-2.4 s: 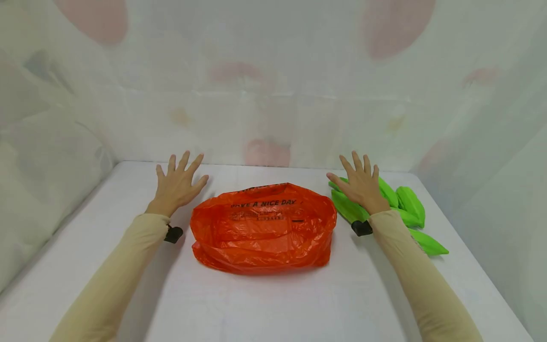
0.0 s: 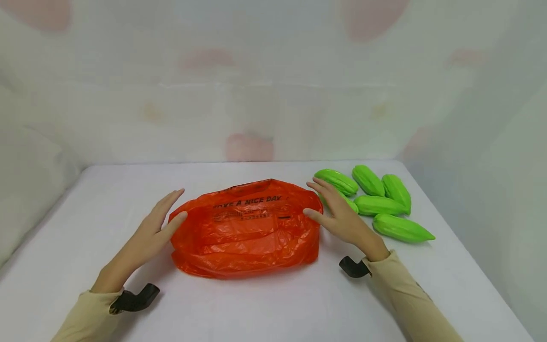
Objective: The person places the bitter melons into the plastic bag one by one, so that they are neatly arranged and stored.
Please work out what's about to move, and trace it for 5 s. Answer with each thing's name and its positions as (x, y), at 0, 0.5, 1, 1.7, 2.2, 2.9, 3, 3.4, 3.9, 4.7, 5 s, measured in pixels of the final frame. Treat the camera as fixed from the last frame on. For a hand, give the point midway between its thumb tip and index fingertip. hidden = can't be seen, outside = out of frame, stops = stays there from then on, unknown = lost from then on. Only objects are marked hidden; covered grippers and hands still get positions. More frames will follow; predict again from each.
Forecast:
left hand: (178, 202) (188, 215) (186, 216) (189, 220) stops
right hand: (300, 197) (299, 202) (298, 205) (295, 207) (307, 194) (319, 192) (320, 193) (323, 197) (322, 200) stops

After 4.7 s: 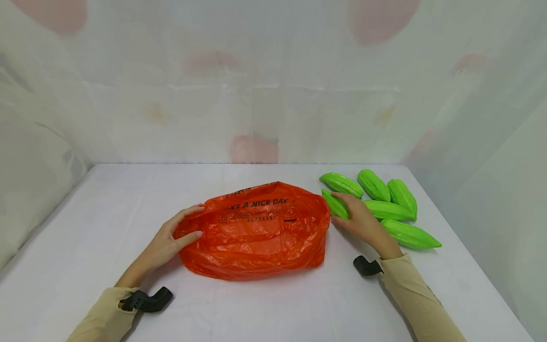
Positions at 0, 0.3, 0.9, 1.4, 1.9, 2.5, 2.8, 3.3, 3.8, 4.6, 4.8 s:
green bitter melon: (339, 206) (339, 206) (341, 202) (343, 200) (345, 198) (342, 197) (338, 198) (322, 206) (301, 210) (267, 211) (259, 211)
right hand: (328, 206) (327, 206) (329, 202) (332, 197) (334, 193) (330, 192) (327, 192) (309, 202) (287, 205) (253, 206) (246, 205)

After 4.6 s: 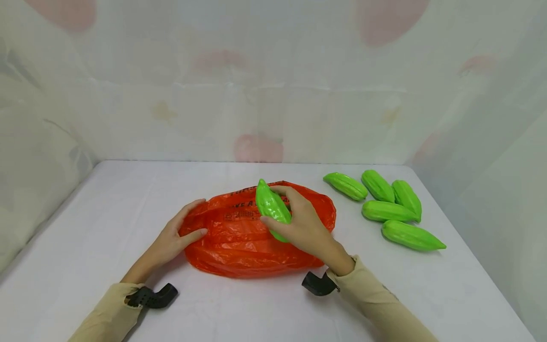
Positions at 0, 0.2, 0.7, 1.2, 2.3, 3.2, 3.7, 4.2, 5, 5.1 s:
green bitter melon: (273, 210) (266, 210) (253, 213) (244, 215) (231, 226) (223, 231) stops
right hand: (259, 205) (251, 204) (239, 205) (228, 211) (220, 227) (219, 234) (219, 239) (225, 231) (239, 217) (245, 216)

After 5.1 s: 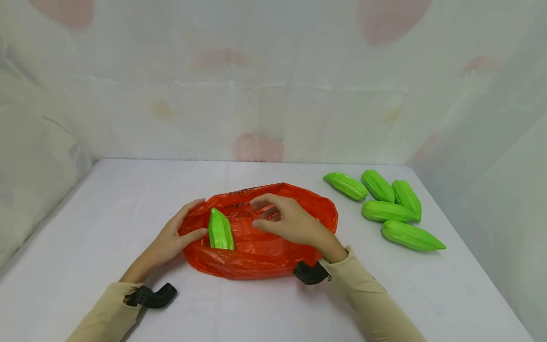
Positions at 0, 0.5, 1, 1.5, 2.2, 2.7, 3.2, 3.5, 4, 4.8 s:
right hand: (245, 217) (263, 213) (284, 209) (302, 206) (322, 205) (331, 210) (343, 212) (350, 212) (362, 215) (377, 221)

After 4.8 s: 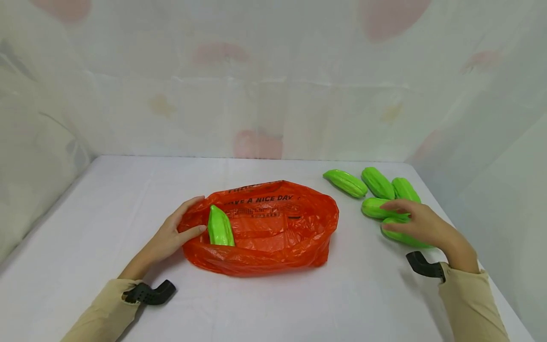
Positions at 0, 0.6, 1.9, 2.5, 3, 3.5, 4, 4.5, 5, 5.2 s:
green bitter melon: (411, 234) (410, 233) (397, 233) (396, 234) (390, 231) (379, 227) (371, 226) (367, 224) stops
right hand: (377, 219) (384, 228) (372, 228) (376, 233) (368, 230) (360, 223) (354, 221) (352, 217) (354, 212) (354, 210)

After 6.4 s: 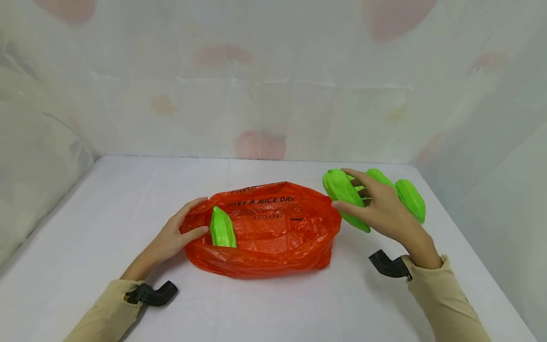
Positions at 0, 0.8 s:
green bitter melon: (345, 199) (309, 196)
right hand: (332, 189) (294, 185)

